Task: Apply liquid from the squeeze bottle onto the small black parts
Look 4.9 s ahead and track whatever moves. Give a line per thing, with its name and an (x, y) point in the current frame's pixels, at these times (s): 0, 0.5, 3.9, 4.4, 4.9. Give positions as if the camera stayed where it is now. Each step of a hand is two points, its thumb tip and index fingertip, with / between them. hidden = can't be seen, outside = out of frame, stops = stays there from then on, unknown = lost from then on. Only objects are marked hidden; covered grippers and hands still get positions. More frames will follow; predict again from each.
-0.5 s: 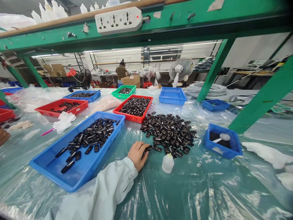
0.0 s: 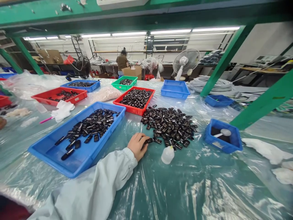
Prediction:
translucent squeeze bottle with yellow nozzle: (168, 155) (168, 155) (174, 163) stops
small black plastic part: (148, 141) (149, 141) (146, 156) (148, 159) (149, 160)
left hand: (146, 142)/(150, 138) (147, 142)/(150, 139) (149, 157)/(154, 149) (152, 160)/(155, 151) (152, 162)/(156, 154)

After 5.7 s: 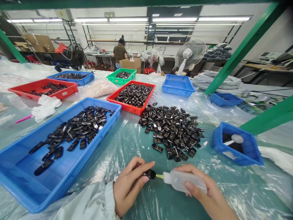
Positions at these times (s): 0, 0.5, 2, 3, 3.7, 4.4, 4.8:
translucent squeeze bottle with yellow nozzle: (185, 182) (185, 182) (187, 173) (180, 163) (176, 164) stops
small black plastic part: (149, 174) (149, 174) (142, 164) (142, 161) (142, 172) (144, 173) (146, 172)
left hand: (145, 174)/(157, 164) (146, 176)/(155, 164) (142, 165)/(147, 158) (143, 163)/(143, 158) (141, 171)/(148, 170) (143, 170)/(148, 172) (146, 170)/(149, 171)
right hand: (184, 179)/(175, 176) (184, 176)/(175, 173) (186, 165)/(177, 164) (180, 162)/(174, 158) (175, 166)/(176, 160) (174, 168)/(175, 160) (173, 168)/(173, 161)

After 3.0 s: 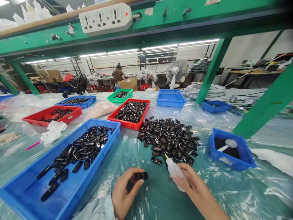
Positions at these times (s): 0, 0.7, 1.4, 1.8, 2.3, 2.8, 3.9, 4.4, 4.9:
translucent squeeze bottle with yellow nozzle: (176, 174) (173, 175) (172, 175) (172, 175) (171, 177) (173, 179) hidden hidden (177, 192)
small black plastic part: (141, 176) (143, 187) (144, 189) (146, 187) hidden hidden hidden hidden hidden
small black plastic part: (157, 161) (157, 161) (157, 161) (157, 161) (157, 161) (156, 162) (138, 175) (138, 179) (137, 184)
left hand: (142, 178)/(143, 173) (141, 186)/(148, 185) (143, 186)/(148, 187) (146, 185)/(149, 186) (131, 163)/(130, 152) (153, 162)/(155, 161) (142, 168)/(150, 168) unknown
right hand: (175, 172)/(172, 170) (172, 178)/(174, 172) (171, 180)/(172, 171) (170, 180)/(171, 173) (170, 181)/(171, 174) (171, 183)/(171, 175) unknown

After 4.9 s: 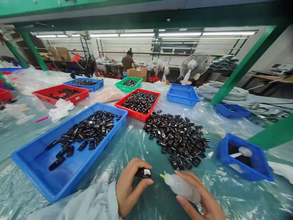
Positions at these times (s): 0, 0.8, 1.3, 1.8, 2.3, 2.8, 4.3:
translucent squeeze bottle with yellow nozzle: (182, 187) (183, 192) (187, 194) (188, 195) (189, 196) (190, 193) (190, 193)
small black plastic part: (144, 173) (147, 177) (149, 182) (148, 185) (150, 188) (152, 182) (151, 183)
left hand: (150, 175)/(151, 170) (153, 183)/(156, 173) (156, 190)/(157, 179) (159, 195)/(157, 182) (160, 198)/(159, 184) (152, 186)/(160, 177) (154, 188)/(158, 175)
right hand: (178, 189)/(174, 174) (179, 194)/(177, 177) (185, 199)/(180, 184) unknown

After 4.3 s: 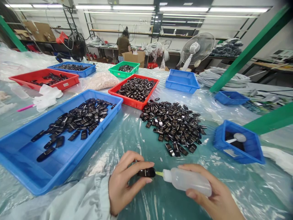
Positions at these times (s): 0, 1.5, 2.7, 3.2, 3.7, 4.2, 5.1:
translucent squeeze bottle with yellow nozzle: (188, 182) (177, 151) (177, 152) (177, 152) (177, 152) (177, 152) (179, 157)
small black plastic part: (146, 172) (144, 168) (149, 178) (151, 186) (153, 189) hidden hidden
left hand: (149, 176)/(155, 164) (145, 171)/(151, 163) (152, 183)/(157, 171) (153, 192)/(160, 178) (153, 196)/(163, 181) (97, 139)/(86, 115) (149, 132)/(150, 132)
right hand: (182, 183)/(180, 171) (177, 158)/(183, 153) (162, 176)/(159, 182) (166, 186)/(163, 190) (161, 185)/(157, 185) (198, 161)/(192, 164) (175, 160)/(174, 151)

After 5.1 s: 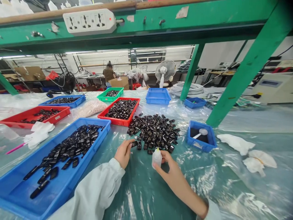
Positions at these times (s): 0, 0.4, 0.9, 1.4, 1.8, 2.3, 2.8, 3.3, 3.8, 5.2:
translucent squeeze bottle with yellow nozzle: (157, 159) (156, 159) (155, 161) (153, 167) (155, 173) (154, 174) (156, 175) (156, 175) (155, 175) (158, 174)
small black plastic part: (134, 144) (121, 159) (128, 168) (126, 165) (125, 161) (126, 163) (127, 165) (127, 166) (130, 171) (133, 179)
left hand: (133, 145)/(135, 144) (123, 158)/(125, 160) (130, 161)/(125, 176) (127, 157)/(128, 171) (125, 160)/(128, 158) (125, 164)/(130, 159) (126, 166)/(131, 161) (126, 167)/(131, 161) (130, 172)/(134, 166) (135, 182)/(139, 170)
right hand: (155, 163)/(155, 156) (155, 161)/(156, 156) (154, 163)/(154, 156) (152, 168)/(150, 159) (153, 170)/(150, 168) (152, 172)/(149, 170) (153, 174)/(150, 171) (154, 174)/(151, 171) (154, 173)/(152, 168) (157, 171)/(156, 172)

